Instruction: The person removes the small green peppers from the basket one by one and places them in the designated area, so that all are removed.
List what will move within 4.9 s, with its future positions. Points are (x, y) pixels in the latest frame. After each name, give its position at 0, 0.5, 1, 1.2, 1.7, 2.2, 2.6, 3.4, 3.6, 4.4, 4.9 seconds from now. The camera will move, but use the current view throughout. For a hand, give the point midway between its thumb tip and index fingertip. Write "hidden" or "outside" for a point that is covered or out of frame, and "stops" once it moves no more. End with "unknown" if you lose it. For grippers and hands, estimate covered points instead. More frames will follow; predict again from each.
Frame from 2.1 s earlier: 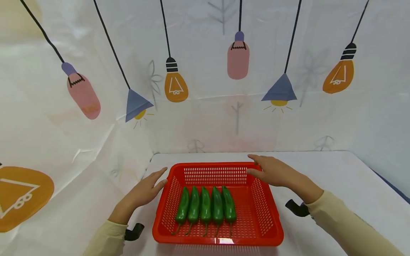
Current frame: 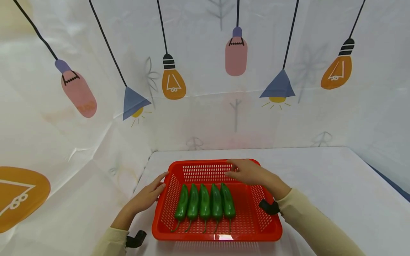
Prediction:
small green pepper: (229, 202) (229, 202) (229, 202) (229, 202) (229, 202) (229, 202) (228, 202) (229, 201) (229, 199) (227, 189) (229, 186)
right hand: (226, 171) (226, 173) (225, 178) (225, 179) (224, 186) (226, 189) (228, 191) (227, 191) (227, 189) (225, 181) (227, 177)

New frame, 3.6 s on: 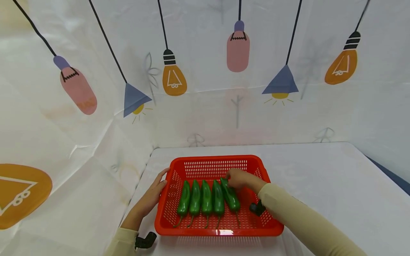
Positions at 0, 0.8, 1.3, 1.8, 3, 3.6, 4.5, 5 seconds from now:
small green pepper: (231, 196) (229, 185) (231, 182) (235, 178) (254, 172) (263, 172) (276, 174) (281, 176)
right hand: (229, 186) (226, 177) (229, 173) (233, 169) (252, 161) (262, 161) (275, 163) (281, 166)

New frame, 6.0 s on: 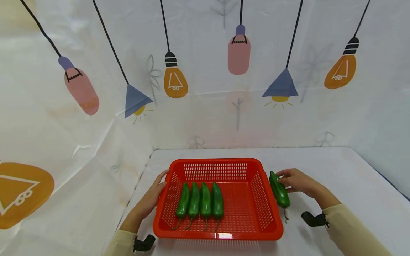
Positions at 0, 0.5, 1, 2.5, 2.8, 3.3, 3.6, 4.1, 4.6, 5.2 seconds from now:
small green pepper: (279, 191) (281, 197) (281, 199) (280, 194) stops
right hand: (280, 181) (281, 188) (281, 191) (276, 173) (274, 168) (268, 161) (265, 159) (254, 156) (240, 158) (227, 164)

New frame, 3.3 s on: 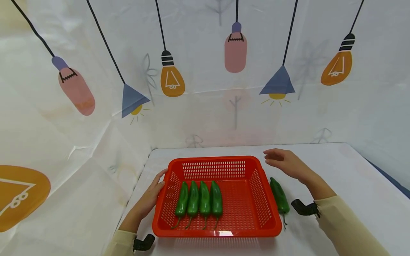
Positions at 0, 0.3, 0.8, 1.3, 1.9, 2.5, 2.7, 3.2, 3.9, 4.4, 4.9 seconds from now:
right hand: (267, 159) (263, 157) (252, 154) (239, 156) (226, 163) (220, 172) (219, 176) (218, 186) (217, 191) stops

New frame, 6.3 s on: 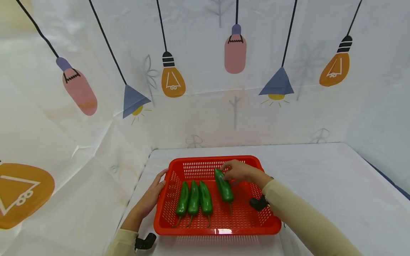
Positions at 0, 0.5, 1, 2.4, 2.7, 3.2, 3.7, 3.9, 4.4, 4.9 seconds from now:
small green pepper: (224, 186) (227, 182) (233, 178) (261, 172) (269, 173) (282, 176) (288, 182) (290, 184) (293, 191) (292, 194)
right hand: (222, 178) (225, 172) (231, 168) (262, 161) (271, 162) (283, 165) (291, 173) (293, 176) (296, 183) (294, 186)

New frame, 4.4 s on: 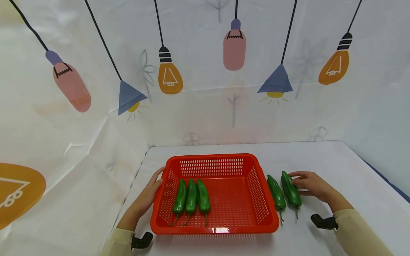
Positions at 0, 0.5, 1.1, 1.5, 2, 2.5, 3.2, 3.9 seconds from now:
right hand: (294, 182) (292, 185) (296, 178) (287, 170) (276, 162) (266, 158) (254, 156) (237, 156)

